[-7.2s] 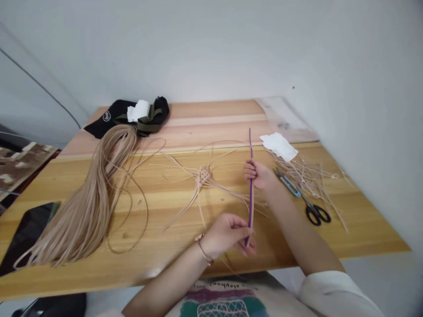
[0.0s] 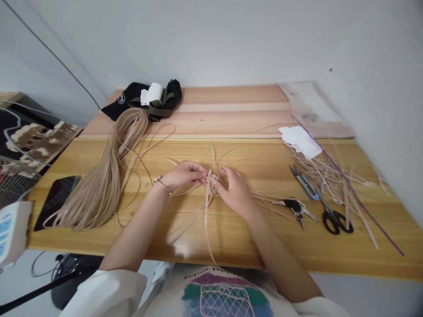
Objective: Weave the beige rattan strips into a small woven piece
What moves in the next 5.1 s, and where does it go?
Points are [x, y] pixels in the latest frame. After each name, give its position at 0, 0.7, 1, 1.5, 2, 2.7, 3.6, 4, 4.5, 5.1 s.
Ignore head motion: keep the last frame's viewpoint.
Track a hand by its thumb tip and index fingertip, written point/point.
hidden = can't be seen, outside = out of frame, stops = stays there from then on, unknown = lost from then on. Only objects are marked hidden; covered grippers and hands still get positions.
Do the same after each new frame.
small woven beige rattan piece: [212, 180] [217, 182] [217, 183] [216, 182] [214, 181] [213, 182] [212, 184] [212, 184] [214, 188] [216, 189]
right hand: [214, 181]/[217, 169] [216, 188]/[217, 163] [215, 187]/[215, 162] [215, 186]/[213, 164] [218, 178]/[215, 168] [215, 182]/[209, 172] [211, 183]/[206, 176] [211, 183]/[206, 175] [214, 180]/[208, 172] [218, 177]/[219, 172]

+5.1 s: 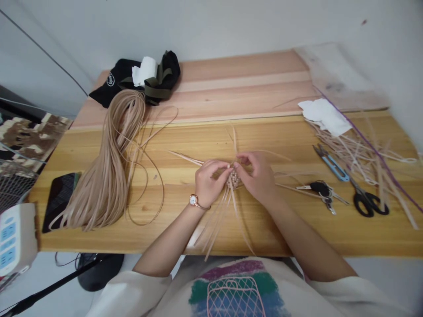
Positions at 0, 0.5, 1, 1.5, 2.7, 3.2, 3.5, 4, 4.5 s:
small woven beige rattan piece: [233, 177] [233, 175] [228, 176] [231, 176] [221, 170] [225, 168] [224, 168] [223, 169] [225, 172]
left hand: [233, 168]/[231, 168] [231, 166]/[228, 164] [227, 165]/[226, 160] [229, 174]/[227, 163] [222, 165]/[220, 156] [223, 163]/[220, 155] [223, 162]/[221, 155] [223, 165]/[223, 156] [223, 164]/[225, 156]
right hand: [236, 163]/[235, 158] [240, 159]/[240, 157] [240, 158]/[239, 160] [244, 156]/[239, 158] [224, 173]/[214, 166] [221, 163]/[223, 158] [223, 175]/[217, 169] [219, 182]/[215, 181] [226, 153]/[227, 156]

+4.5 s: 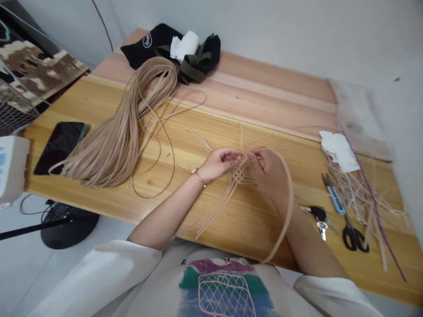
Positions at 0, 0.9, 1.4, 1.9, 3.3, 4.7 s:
left hand: [241, 163]/[244, 156] [245, 170]/[245, 156] [244, 167]/[243, 158] [242, 168]/[243, 159] [242, 169]/[242, 160] [244, 172]/[242, 164]
right hand: [250, 154]/[247, 157] [250, 153]/[250, 159] [258, 168]/[257, 169] [269, 172]/[266, 163] [243, 164]/[243, 159] [241, 167]/[236, 166]

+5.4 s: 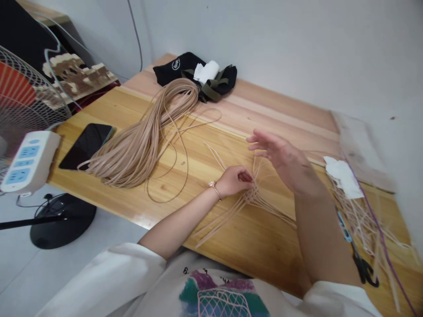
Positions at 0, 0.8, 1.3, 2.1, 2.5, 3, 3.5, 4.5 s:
left hand: [254, 186]/[253, 179] [258, 175]/[249, 175] [256, 179]/[251, 176] [255, 179]/[245, 179] [254, 179]/[241, 176] [255, 175]/[241, 174] [255, 174]/[241, 173] [256, 177]/[242, 175]
right hand: [274, 145]/[250, 138] [252, 176]/[250, 177] [254, 177]/[256, 180] [253, 178]/[255, 182] [251, 178]/[252, 183] [253, 178]/[254, 183] [253, 176]/[255, 181] [251, 183]/[252, 186]

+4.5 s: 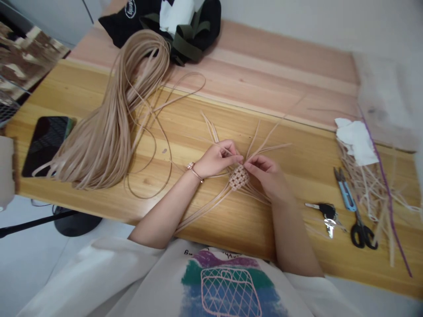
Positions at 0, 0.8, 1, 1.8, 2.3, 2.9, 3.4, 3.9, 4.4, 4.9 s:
small woven beige rattan piece: [239, 177] [240, 176] [239, 177] [241, 179] [242, 180] [244, 178] [239, 178] [239, 182] [243, 182] [249, 170]
left hand: [248, 159]/[234, 157] [247, 159]/[232, 157] [247, 159]/[232, 158] [246, 156]/[231, 158] [246, 169]/[242, 169] [247, 167]/[245, 166] [224, 145]/[217, 120] [248, 166]/[239, 172] [252, 172]/[244, 169] [253, 161]/[246, 155]
right hand: [243, 165]/[246, 167] [244, 158]/[246, 163] [239, 161]/[240, 167] [244, 164]/[243, 168] [249, 159]/[248, 167] [252, 155]/[251, 165] [250, 161]/[245, 160] [249, 163]/[249, 164] [264, 158]/[256, 156] [267, 163]/[256, 158]

